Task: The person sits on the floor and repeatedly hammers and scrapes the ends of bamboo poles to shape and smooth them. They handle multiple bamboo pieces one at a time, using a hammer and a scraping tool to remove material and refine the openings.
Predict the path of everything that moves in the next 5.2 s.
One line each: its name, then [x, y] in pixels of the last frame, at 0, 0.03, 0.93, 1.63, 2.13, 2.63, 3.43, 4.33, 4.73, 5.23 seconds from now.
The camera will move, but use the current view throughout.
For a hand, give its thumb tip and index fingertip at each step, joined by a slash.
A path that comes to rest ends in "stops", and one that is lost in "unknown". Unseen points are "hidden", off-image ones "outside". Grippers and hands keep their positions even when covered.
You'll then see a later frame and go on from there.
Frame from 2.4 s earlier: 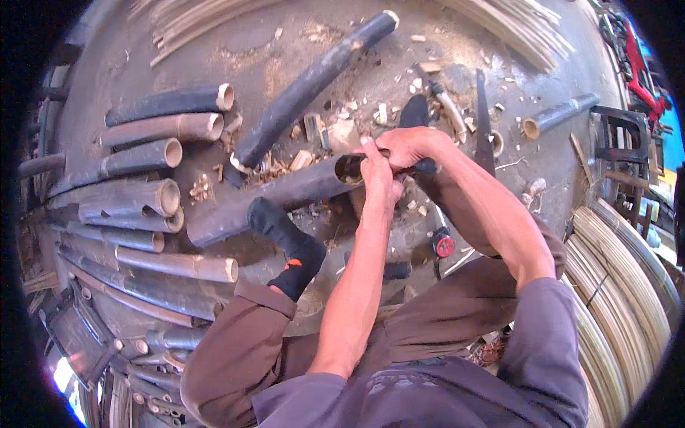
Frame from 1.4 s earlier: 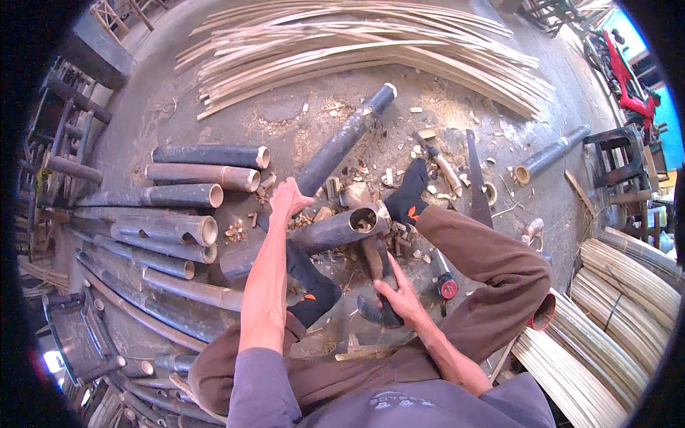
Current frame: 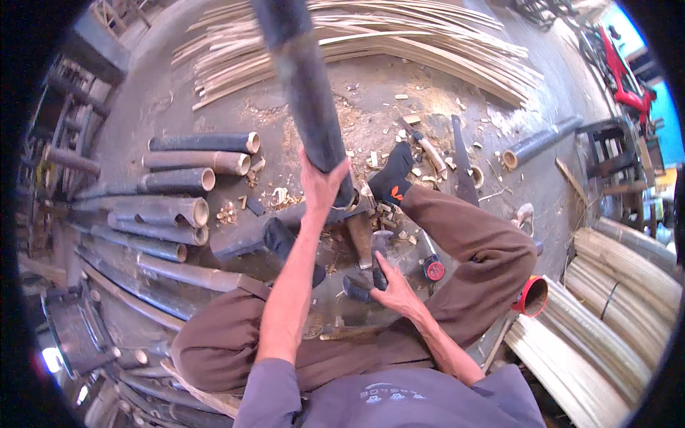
black bamboo pole with whittled ends: [307, 96] [309, 99] [285, 147] stops
curved carving knife with black handle: [380, 262] [384, 262] [323, 164] [355, 167] [360, 175] [307, 185] [304, 200] [369, 176] [303, 195] [348, 167]
left hand: [346, 158]/[310, 142] [339, 148]/[304, 134] [290, 139]/[294, 141] [355, 122]/[359, 124] [391, 136]/[395, 140] [283, 163]/[288, 162] [275, 197]/[280, 194] [396, 136]/[400, 142] [283, 174]/[287, 177] [340, 131]/[351, 133]
right hand: [377, 288]/[382, 251] [382, 289]/[384, 252] [305, 142]/[305, 156] [358, 132]/[352, 136] [384, 144]/[379, 139] [292, 169]/[291, 168] [288, 203]/[285, 199] [392, 143]/[377, 142] [295, 175]/[289, 187] [342, 139]/[350, 137]

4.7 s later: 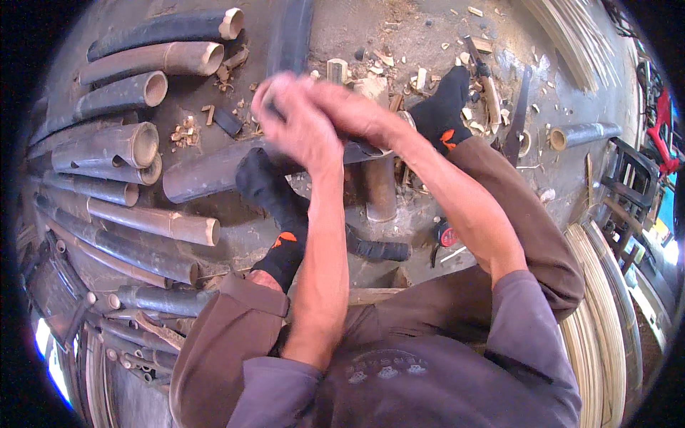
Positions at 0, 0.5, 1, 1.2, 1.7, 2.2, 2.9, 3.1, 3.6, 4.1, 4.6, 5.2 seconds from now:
curved carving knife with black handle: [310, 123] [384, 84] [420, 112] [367, 94] [386, 87] [427, 212] [426, 161] [409, 175] [424, 167] [424, 157] [347, 168] [366, 194]
left hand: [280, 88]/[285, 87] [390, 29]/[405, 34] [478, 80]/[471, 73] [382, 31]/[368, 32] [319, 103]/[322, 104] [445, 194]/[424, 175] [409, 126]/[431, 140] [418, 140]/[419, 165] [428, 141]/[417, 167] [399, 126]/[411, 139] [370, 151]/[337, 156] [369, 153]/[341, 165]
right hand: [301, 90]/[285, 102] [393, 43]/[399, 39] [471, 95]/[445, 76] [383, 43]/[349, 63] [371, 58]/[377, 45] [405, 223]/[449, 177] [416, 168]/[413, 136] [401, 175]/[408, 143] [413, 183]/[413, 144] [409, 172]/[392, 134] [330, 168]/[343, 141] [331, 190]/[357, 143]

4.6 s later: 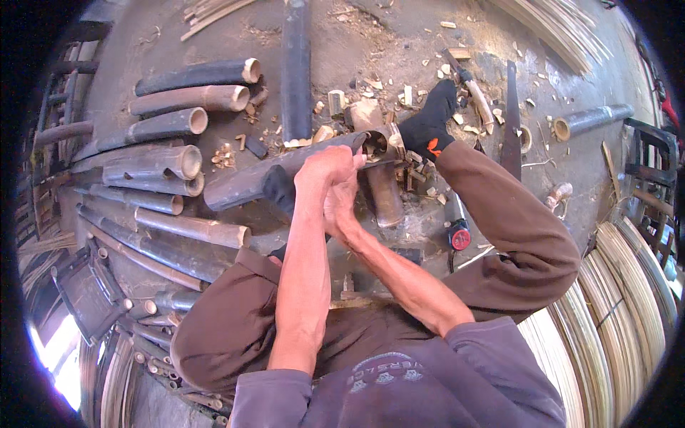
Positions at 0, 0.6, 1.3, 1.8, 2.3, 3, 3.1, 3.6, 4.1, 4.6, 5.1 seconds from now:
black bamboo pole with whittled ends: [296, 66] [296, 66] [296, 66] [296, 66] [307, 46] [261, 17] [252, 49] [265, 67] [318, 68] [330, 55] [305, 30]
curved carving knife with black handle: [348, 166] [367, 182] [398, 152] [370, 202] [353, 184] [426, 197] [426, 206] stops
left hand: [375, 157]/[352, 166] [372, 158]/[355, 173] [409, 142]/[425, 161] [388, 165]/[365, 189] [323, 111]/[292, 103] [298, 87]/[281, 70] [249, 53]/[239, 40] [334, 89]/[276, 64] [394, 119]/[309, 67] [390, 82]/[315, 30] [382, 99]/[320, 75]
right hand: [339, 170]/[353, 151] [340, 187]/[364, 152] [403, 175]/[395, 140] [363, 183]/[376, 149] [365, 159]/[382, 148] [414, 199]/[427, 176] [410, 199]/[421, 178] [398, 203]/[405, 186] [396, 199]/[401, 181] [458, 199]/[459, 182] [421, 203]/[429, 182]

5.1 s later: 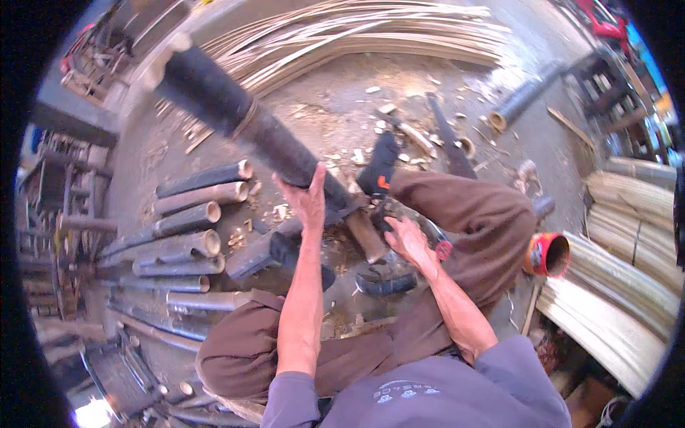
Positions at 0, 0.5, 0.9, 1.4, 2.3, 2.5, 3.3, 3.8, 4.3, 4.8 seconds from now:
black bamboo pole with whittled ends: [262, 134] [274, 155] [265, 153] [270, 160] [270, 160] [270, 160] [270, 160] [269, 156] [252, 156] [210, 174]
curved carving knife with black handle: [383, 221] [387, 229] [380, 232] [343, 237] [369, 195] [359, 181] [343, 241] [335, 222] [389, 231] [394, 241]
left hand: [322, 163]/[282, 161] [278, 143]/[270, 158] [288, 152]/[270, 155] [371, 217]/[358, 232] [363, 183]/[384, 196] [349, 179]/[371, 175] [336, 212]/[341, 232] [302, 164]/[289, 176] [275, 153]/[284, 157] [196, 164]/[196, 164]
right hand: [392, 235]/[393, 217] [398, 259]/[400, 227] [385, 254]/[398, 221] [341, 234]/[366, 211] [369, 207]/[361, 191] [373, 194]/[366, 188] [330, 244]/[334, 210] [326, 215]/[349, 201] [393, 251]/[391, 222] [556, 223]/[557, 205]

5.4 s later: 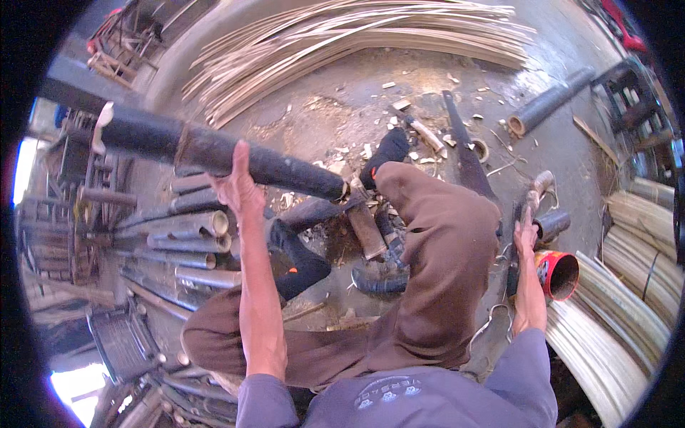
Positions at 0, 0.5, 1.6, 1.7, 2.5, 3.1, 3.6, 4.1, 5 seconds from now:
black bamboo pole with whittled ends: [225, 157] [254, 147] [270, 123] [268, 126] [253, 146] [269, 121] [273, 107] [271, 109] [278, 114]
wooden club mallet: [532, 205] [564, 179] hidden hidden [185, 67] [214, 24] hidden hidden hidden
left hand: [242, 146]/[213, 148] [290, 146]/[251, 144] [285, 124]/[250, 112] [297, 113]/[260, 100] [280, 136]/[245, 121] [298, 114]/[270, 103] [297, 97]/[275, 90] [298, 99]/[277, 93] [305, 103]/[281, 97]
right hand: [517, 221]/[531, 206] [546, 197]/[557, 188] unknown

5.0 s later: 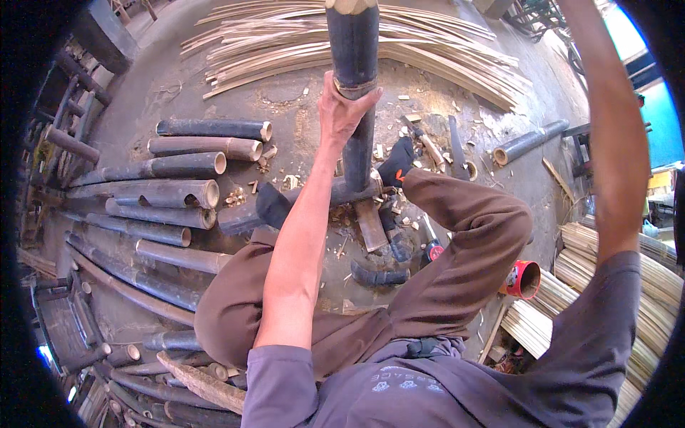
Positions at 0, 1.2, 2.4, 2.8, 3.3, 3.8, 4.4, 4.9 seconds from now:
black bamboo pole with whittled ends: [356, 92] [397, 261] [356, 126] [356, 126] [356, 126] [356, 126] [409, 271] [411, 269]
curved carving knife with black handle: [395, 234] hidden [382, 228] [322, 220] [331, 219] [380, 236] hidden hidden
brown bamboo pole with round side hole: [293, 203] [304, 214] [287, 207] [287, 207] [287, 207] [287, 207] [289, 212] [290, 212]
left hand: [381, 93]/[350, 78] [400, 264]/[386, 241] [312, 187]/[311, 188] [317, 200]/[337, 209] [339, 206]/[340, 216] [323, 88]/[345, 91] [359, 190]/[372, 196] [359, 186]/[369, 192]
right hand: outside [460, 234]/[469, 223] [387, 248]/[396, 220] [337, 245]/[344, 231] [337, 236]/[341, 230] [392, 212]/[400, 198] [480, 289]/[442, 291] [444, 313]/[429, 317]

